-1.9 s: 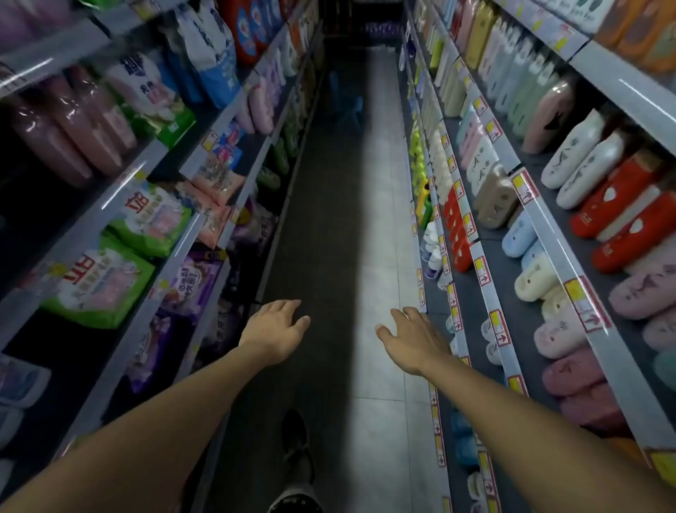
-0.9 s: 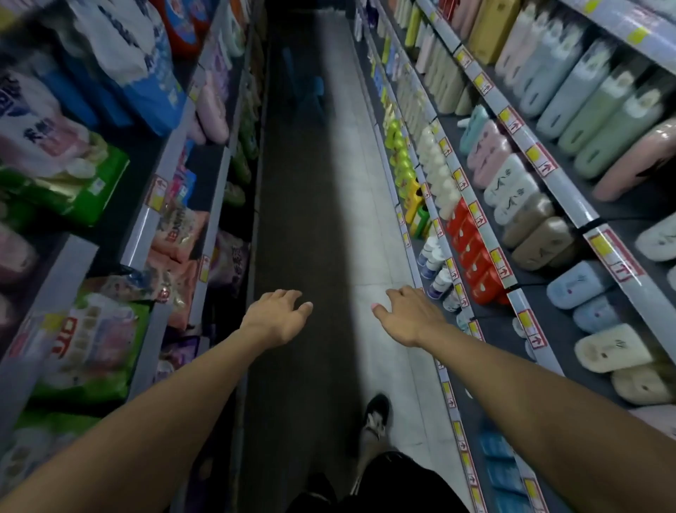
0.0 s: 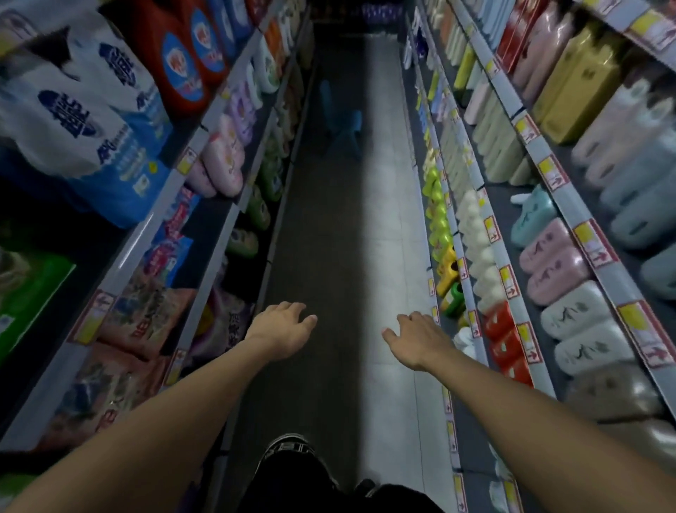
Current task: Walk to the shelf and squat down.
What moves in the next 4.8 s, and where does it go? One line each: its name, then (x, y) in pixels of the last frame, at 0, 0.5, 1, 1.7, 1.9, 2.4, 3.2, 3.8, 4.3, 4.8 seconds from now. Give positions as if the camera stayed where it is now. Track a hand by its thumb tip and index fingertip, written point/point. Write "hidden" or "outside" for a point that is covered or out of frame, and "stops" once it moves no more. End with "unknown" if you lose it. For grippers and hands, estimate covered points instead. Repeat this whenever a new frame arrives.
left hand: (314, 313)/(301, 302) (297, 237)/(289, 236) (297, 187)/(292, 191) (345, 128)/(335, 134) (354, 116)/(344, 122) (353, 88)/(345, 94) (349, 54)/(343, 59) (373, 33)/(366, 38) (376, 28)/(369, 35) (381, 17)/(375, 25)
right hand: (384, 326)/(401, 318) (351, 249)/(367, 249) (344, 193)/(360, 196) (381, 134)/(391, 140) (390, 121)/(399, 127) (386, 98)/(394, 105) (377, 61)/(385, 68) (397, 42)/(403, 49) (399, 37)/(406, 45) (401, 28)/(408, 37)

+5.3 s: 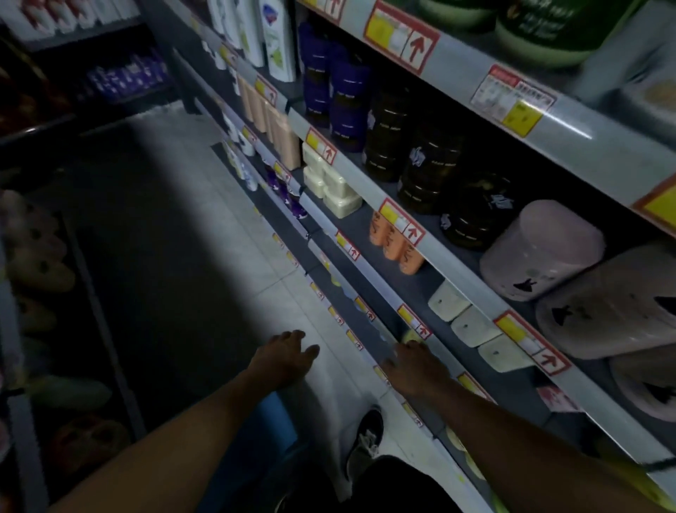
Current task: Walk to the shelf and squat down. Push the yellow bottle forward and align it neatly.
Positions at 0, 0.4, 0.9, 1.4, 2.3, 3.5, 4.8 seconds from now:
yellow bottle: hidden hidden hidden hidden (405, 321) (405, 321) (419, 317)
left hand: (316, 345)/(302, 332) (354, 302)/(338, 290) (377, 282)/(369, 274) (352, 288)/(354, 282) (376, 319)/(381, 317) (357, 329)/(364, 322) (415, 322)/(417, 305)
right hand: (384, 357)/(400, 349) (405, 328)/(416, 315) (411, 316)/(427, 318) (372, 323)/(389, 334) (392, 358)/(396, 358) (387, 351)/(401, 353) (402, 331)/(417, 343)

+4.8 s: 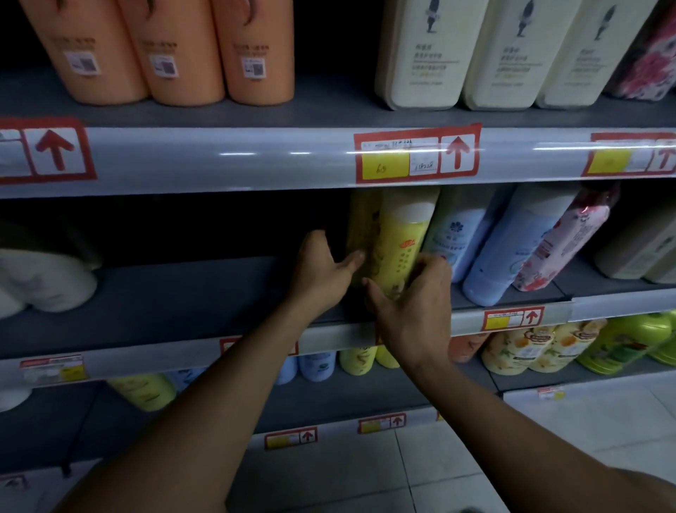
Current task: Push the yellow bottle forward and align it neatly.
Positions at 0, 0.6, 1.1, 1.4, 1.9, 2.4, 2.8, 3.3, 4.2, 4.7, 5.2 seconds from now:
yellow bottle: (363, 227) (353, 239) (275, 253) (208, 261) (182, 260) (184, 241) (189, 234) stops
yellow bottle: (400, 241) (396, 244) (337, 255) (287, 255) (238, 253) (236, 236) stops
left hand: (362, 251)/(332, 234) (361, 248)/(339, 239) (275, 272)/(267, 244) (213, 281)/(207, 248) (204, 286)/(181, 254) (200, 254)/(172, 245) (204, 258)/(191, 250) (205, 254)/(185, 249) (201, 282)/(184, 269) (280, 314)/(268, 297) (354, 291)/(343, 276)
right hand: (367, 282)/(408, 267) (367, 285)/(406, 260) (324, 292)/(354, 257) (282, 292)/(303, 258) (235, 298)/(255, 255) (230, 265)/(257, 243) (230, 259)/(263, 244) (229, 254)/(259, 248) (262, 267)/(281, 243) (336, 284)/(343, 264) (394, 295)/(401, 277)

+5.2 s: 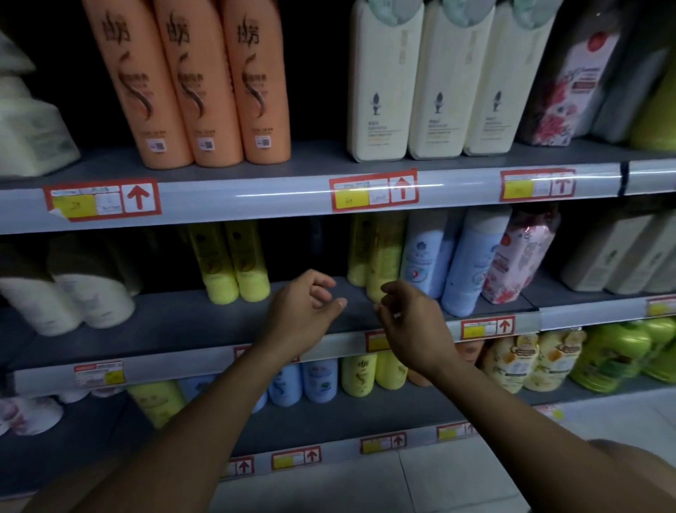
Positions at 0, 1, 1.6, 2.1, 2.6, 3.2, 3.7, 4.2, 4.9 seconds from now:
yellow bottle: (360, 250) (360, 250) (355, 253) (349, 256) (347, 259) (319, 267) (288, 276) (222, 282) (200, 278)
yellow bottle: (386, 254) (385, 255) (383, 256) (382, 256) (379, 256) (356, 262) (327, 272) (273, 277) (243, 273)
left hand: (341, 298)/(333, 288) (358, 266)/(348, 277) (360, 262)/(353, 275) (373, 272)/(375, 268) (374, 274)/(372, 265) (345, 290)/(338, 272) (304, 310)/(288, 270) (234, 316)/(219, 278) (219, 299)/(193, 273)
right hand: (374, 302)/(380, 288) (365, 282)/(397, 268) (365, 281)/(394, 269) (366, 285)/(395, 265) (369, 284)/(390, 266) (341, 283)/(372, 267) (310, 303)/(334, 274) (258, 310)/(283, 281) (233, 307)/(253, 274)

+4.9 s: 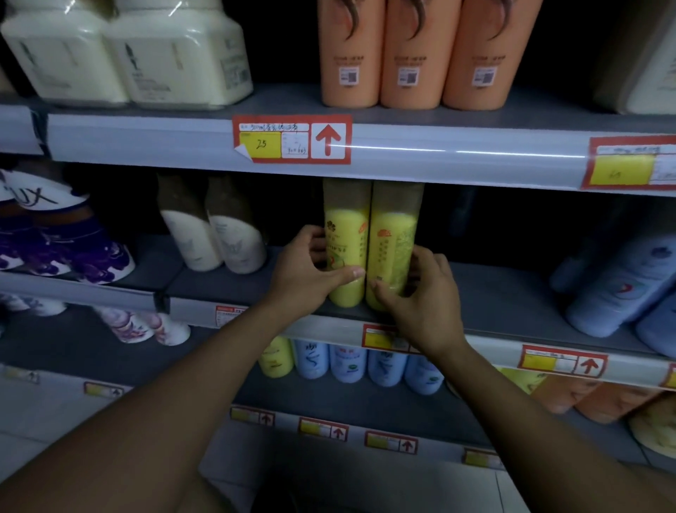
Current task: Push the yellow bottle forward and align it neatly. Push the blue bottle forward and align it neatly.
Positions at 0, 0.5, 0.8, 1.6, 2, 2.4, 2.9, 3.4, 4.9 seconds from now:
yellow bottle: (346, 243) (338, 237) (339, 235) (341, 235) (339, 236) stops
light blue bottle: (660, 326) (660, 326) (660, 326) (660, 326) (660, 326) (660, 326) (660, 326) (660, 326) outside
left hand: (361, 270)/(334, 235) (353, 262)/(324, 233) (356, 259)/(324, 234) (358, 258)/(326, 234) (362, 285)/(323, 245) (358, 292)/(349, 294) (482, 312)/(466, 308) (605, 315)/(588, 299) (661, 305)/(587, 258)
right hand: (374, 282)/(399, 248) (369, 272)/(396, 246) (371, 270)/(395, 241) (372, 271)/(400, 244) (379, 275)/(411, 244) (423, 278)/(449, 247) (504, 301)/(523, 269) (625, 301)/(639, 279) outside

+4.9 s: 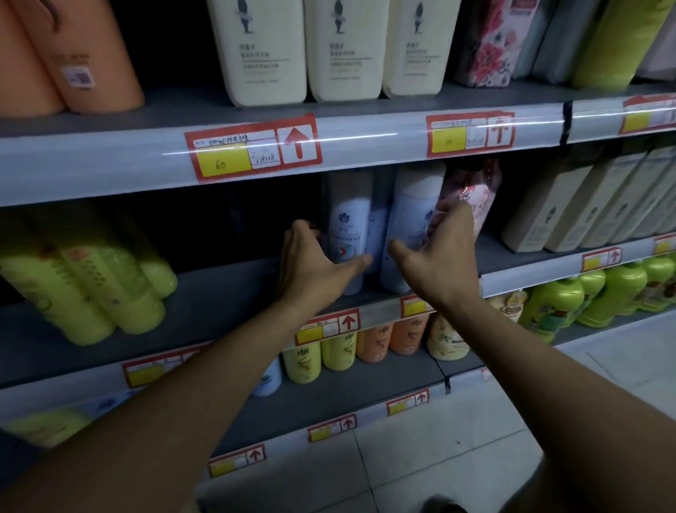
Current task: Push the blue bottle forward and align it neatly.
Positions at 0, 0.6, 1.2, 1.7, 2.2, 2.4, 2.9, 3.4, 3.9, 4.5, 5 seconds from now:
light blue bottle: (349, 230) (348, 229) (329, 234) (280, 236) (224, 241) (211, 241) (221, 233) (234, 230) stops
light blue bottle: (411, 225) (412, 224) (400, 228) (367, 231) (306, 233) (290, 232) (281, 226) (286, 224) (276, 225) stops
left hand: (369, 258)/(319, 233) (372, 250)/(328, 230) (347, 257)/(311, 231) (299, 249)/(265, 240) (244, 243)/(207, 266) (230, 241)/(203, 264) (237, 238)/(221, 264) (244, 240)/(234, 254) (243, 242)/(233, 264) (248, 240)/(234, 259) (246, 251)/(223, 267)
right hand: (390, 241)/(430, 216) (385, 246)/(421, 225) (373, 251)/(410, 228) (338, 243)/(373, 224) (274, 241)/(313, 232) (263, 237)/(303, 237) (260, 232)/(294, 246) (267, 234)/(294, 242) (264, 241)/(294, 236) (263, 240)/(293, 238) (267, 240)/(299, 244)

